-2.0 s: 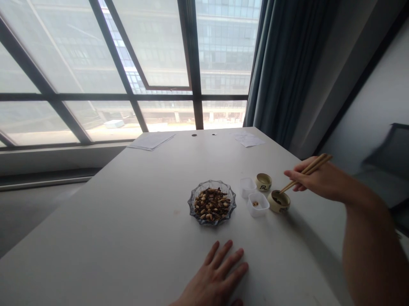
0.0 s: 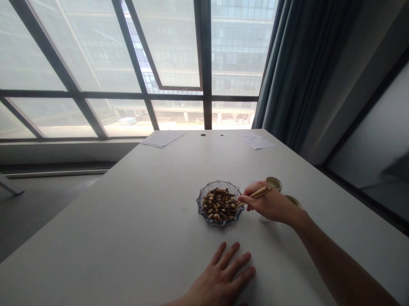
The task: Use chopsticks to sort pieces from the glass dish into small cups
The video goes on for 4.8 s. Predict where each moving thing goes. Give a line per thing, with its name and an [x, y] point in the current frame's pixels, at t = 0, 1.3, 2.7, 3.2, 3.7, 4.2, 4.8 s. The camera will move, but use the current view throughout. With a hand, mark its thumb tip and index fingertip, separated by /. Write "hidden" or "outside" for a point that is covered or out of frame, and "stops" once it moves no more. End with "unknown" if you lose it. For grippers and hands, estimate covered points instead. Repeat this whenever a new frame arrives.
pair of wooden chopsticks: [253, 196] [312, 178] [253, 196] [252, 194] [309, 176] [312, 177] [306, 176]
right hand: [235, 198]/[246, 210] [284, 174]/[288, 186] [235, 199]/[241, 207] [235, 195]/[248, 206] [279, 173]/[283, 183] [287, 175]/[298, 182] [283, 175]/[291, 180]

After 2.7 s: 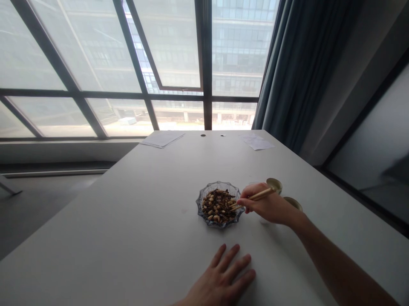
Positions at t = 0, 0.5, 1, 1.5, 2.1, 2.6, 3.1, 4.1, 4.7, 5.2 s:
pair of wooden chopsticks: [253, 198] [252, 196] [310, 178] [313, 179] [307, 178] [261, 193] [253, 198] [257, 196] [321, 175] [339, 193]
left hand: [244, 302]/[252, 275] outside/[253, 275] outside/[254, 275] outside/[253, 275] outside/[253, 274] outside/[253, 274] outside/[254, 275] outside/[253, 276] outside/[253, 275] [224, 303]/[239, 291]
right hand: [236, 201]/[241, 209] [235, 196]/[248, 208] [280, 174]/[284, 185] [288, 177]/[298, 184] [284, 177]/[291, 182] [244, 188]/[252, 202] [235, 196]/[245, 208] [240, 191]/[254, 208] [291, 165]/[292, 176] [315, 178]/[312, 188]

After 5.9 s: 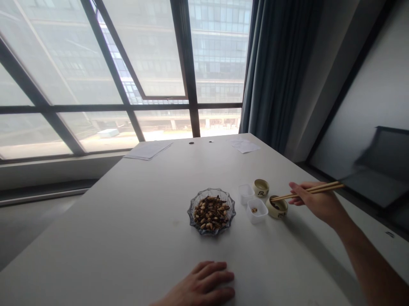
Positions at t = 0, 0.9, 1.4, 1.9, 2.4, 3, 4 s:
pair of wooden chopsticks: [307, 192] [271, 188] [259, 163] [262, 169] [244, 188] [233, 197] [232, 197]
right hand: [286, 183]/[290, 193] [254, 174]/[253, 184] [240, 151]/[241, 168] [239, 158]/[243, 175] [226, 188]/[240, 201] [216, 200]/[229, 208] [217, 199]/[229, 208]

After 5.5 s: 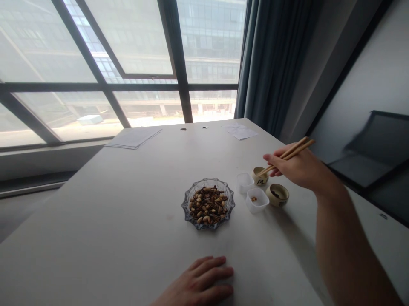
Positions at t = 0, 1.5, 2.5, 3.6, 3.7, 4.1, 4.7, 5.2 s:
pair of wooden chopsticks: [284, 157] [233, 186] [233, 187] [270, 169] [256, 174] [235, 185] [235, 185] [234, 182]
right hand: [261, 158]/[267, 167] [217, 187]/[228, 198] [218, 193]/[227, 202] [240, 171]/[249, 186] [233, 176]/[244, 190] [221, 193]/[228, 200] [218, 191]/[229, 200] [216, 186]/[229, 195]

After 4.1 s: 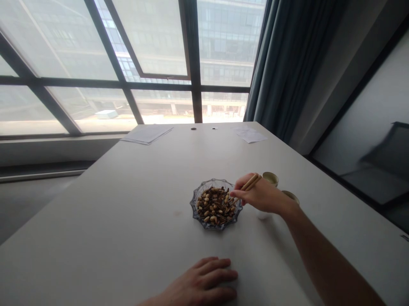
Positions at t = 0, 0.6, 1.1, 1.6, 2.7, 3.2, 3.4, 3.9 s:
pair of wooden chopsticks: [245, 188] [245, 187] [245, 184] [243, 188] [240, 190] [239, 191] [261, 182] [302, 169]
right hand: [230, 194]/[237, 202] [228, 192]/[238, 202] [227, 186]/[239, 197] [225, 193]/[235, 201] [221, 193]/[234, 202] [218, 194]/[235, 205] [241, 181]/[255, 195] [280, 168]/[290, 172]

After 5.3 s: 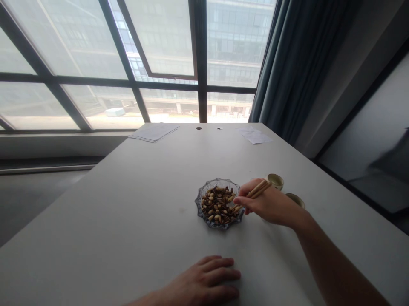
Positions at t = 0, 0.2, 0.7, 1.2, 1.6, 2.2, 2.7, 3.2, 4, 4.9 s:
pair of wooden chopsticks: [252, 194] [250, 195] [254, 191] [251, 190] [249, 190] [248, 188] [250, 188] [248, 189] [248, 188] [307, 173]
right hand: [232, 200]/[241, 211] [232, 198]/[244, 210] [234, 194]/[242, 205] [233, 193]/[240, 202] [229, 190]/[244, 199] [226, 188]/[242, 199] [233, 186]/[243, 197] [230, 189]/[243, 198] [230, 188]/[246, 197] [286, 174]/[297, 181]

